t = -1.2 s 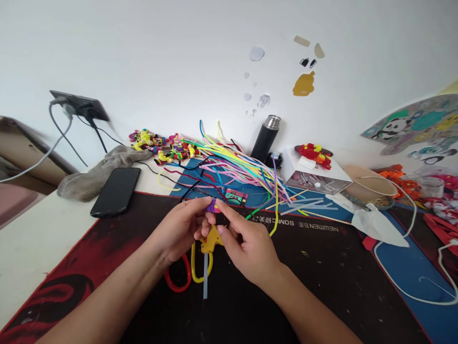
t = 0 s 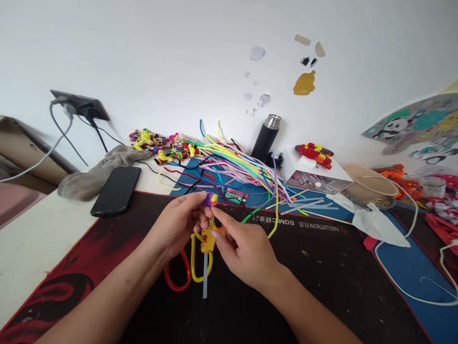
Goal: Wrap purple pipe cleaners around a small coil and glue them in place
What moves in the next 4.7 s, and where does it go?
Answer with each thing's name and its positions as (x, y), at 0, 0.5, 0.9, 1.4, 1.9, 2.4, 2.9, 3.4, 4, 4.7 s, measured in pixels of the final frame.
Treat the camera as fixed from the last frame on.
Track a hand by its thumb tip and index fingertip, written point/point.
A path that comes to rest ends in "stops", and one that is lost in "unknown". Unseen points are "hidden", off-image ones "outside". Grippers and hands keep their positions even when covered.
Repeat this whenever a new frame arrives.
purple and yellow pipe cleaner coil: (210, 200) (220, 207) (225, 210) (220, 212) (218, 213) (217, 212) (219, 213) (217, 214) (218, 216) (225, 210)
left hand: (214, 193)/(210, 211) (224, 199)/(223, 210) (229, 204)/(222, 209) (229, 220)/(229, 206) (230, 218)/(230, 212) (226, 217)/(225, 207) (224, 218)/(225, 213) (225, 216)/(223, 207) (228, 217)/(224, 212) (237, 215)/(231, 208)
right hand: (217, 232)/(208, 208) (226, 216)/(225, 209) (227, 216)/(227, 213) (227, 214)/(227, 216) (226, 214)/(226, 217) (225, 211)/(225, 215) (223, 216)/(222, 217) (225, 212)/(224, 215) (225, 215)/(223, 216) (231, 206)/(232, 211)

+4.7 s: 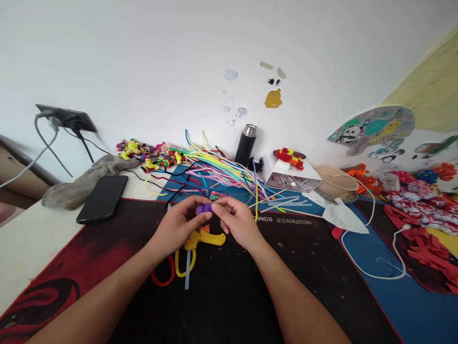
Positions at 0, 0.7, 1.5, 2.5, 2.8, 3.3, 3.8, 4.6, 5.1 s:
purple and yellow pipe cleaner coil: (205, 209) (202, 211) (202, 208) (214, 212) (214, 211) (210, 207) (213, 208) (210, 209) (207, 210)
left hand: (215, 212)/(212, 207) (211, 214)/(210, 209) (213, 212)/(199, 205) (208, 201)/(207, 205) (208, 200)/(208, 204) (219, 215)/(208, 204) stops

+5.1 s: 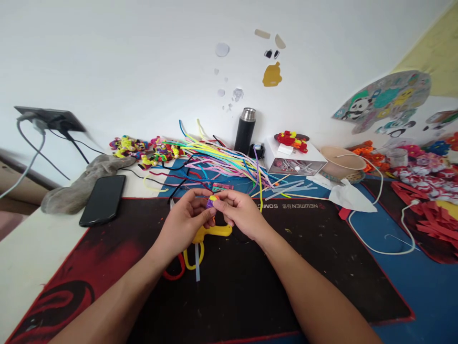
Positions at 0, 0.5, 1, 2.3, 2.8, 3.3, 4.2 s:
purple and yellow pipe cleaner coil: (210, 203) (210, 203) (214, 201) (212, 203) (211, 204) (212, 203) (204, 195)
left hand: (223, 207)/(212, 197) (221, 208)/(211, 196) (211, 197)/(211, 189) (220, 211)/(209, 203) (219, 212)/(207, 207) (219, 211)/(209, 203) (208, 197)/(204, 189)
right hand: (211, 200)/(211, 202) (210, 203)/(210, 203) (217, 193)/(217, 197) (215, 194)/(217, 201) (215, 196)/(218, 202) (215, 195)/(219, 201) (210, 201)/(211, 202)

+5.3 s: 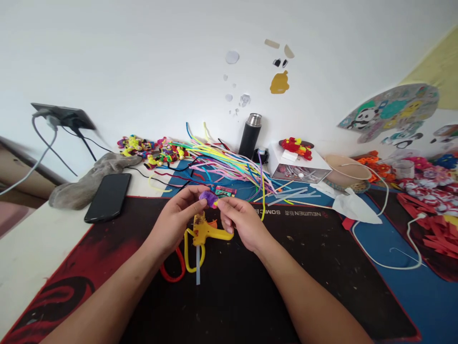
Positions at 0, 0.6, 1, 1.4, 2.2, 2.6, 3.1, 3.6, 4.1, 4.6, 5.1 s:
purple and yellow pipe cleaner coil: (209, 199) (210, 202) (210, 201) (210, 199) (201, 190) (205, 199) (211, 202) (211, 206) (210, 205) stops
left hand: (210, 198)/(209, 190) (218, 206)/(211, 199) (216, 202)/(210, 198) (213, 201)/(210, 198) (199, 188)/(198, 192) (211, 203)/(207, 196) (214, 204)/(214, 195) (211, 202)/(211, 201) (214, 201)/(216, 196) (210, 198)/(215, 193) (209, 198)/(210, 192)
right hand: (216, 201)/(215, 209) (220, 196)/(223, 209) (221, 198)/(227, 203) (228, 190)/(230, 202) (231, 187)/(239, 210) (220, 196)/(220, 200) (215, 203)/(216, 206) (214, 202)/(212, 210) (214, 203)/(214, 211) stops

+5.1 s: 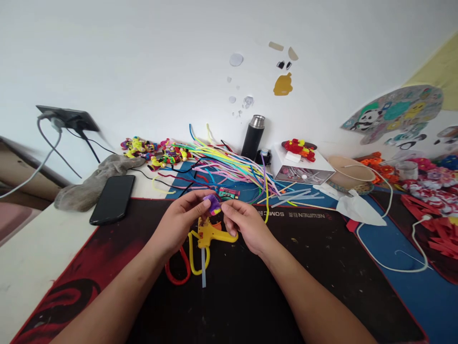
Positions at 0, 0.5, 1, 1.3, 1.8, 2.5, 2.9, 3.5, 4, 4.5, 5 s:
left hand: (215, 201)/(215, 195) (211, 198)/(212, 191) (220, 206)/(213, 199) (220, 207)/(213, 199) (222, 208)/(213, 200) (222, 212)/(215, 200) (221, 210)/(215, 200) (218, 204)/(217, 194) stops
right hand: (220, 204)/(221, 213) (222, 202)/(221, 211) (223, 201)/(224, 208) (223, 201)/(223, 207) (223, 201)/(222, 206) (224, 201)/(221, 202) (225, 201)/(221, 202) (223, 202)/(220, 206) (219, 207)/(215, 206) stops

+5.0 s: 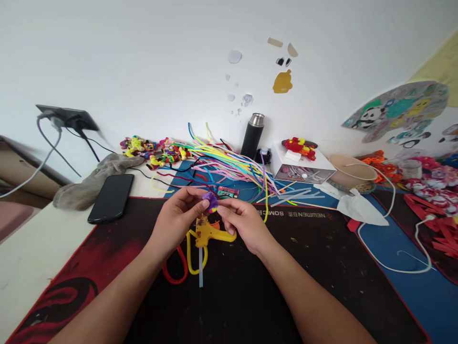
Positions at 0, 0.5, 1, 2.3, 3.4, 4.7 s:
purple and yellow pipe cleaner coil: (210, 201) (211, 204) (173, 179) (174, 184) (181, 186) (183, 187)
left hand: (215, 200)/(207, 197) (217, 206)/(217, 195) (172, 178)/(172, 176) (170, 175)/(177, 180) (178, 177)/(185, 182) (179, 176)/(188, 184)
right hand: (216, 207)/(213, 206) (220, 203)/(217, 205) (236, 184)/(232, 193) (231, 161)/(232, 159) (229, 163)/(226, 163) (229, 166)/(229, 168)

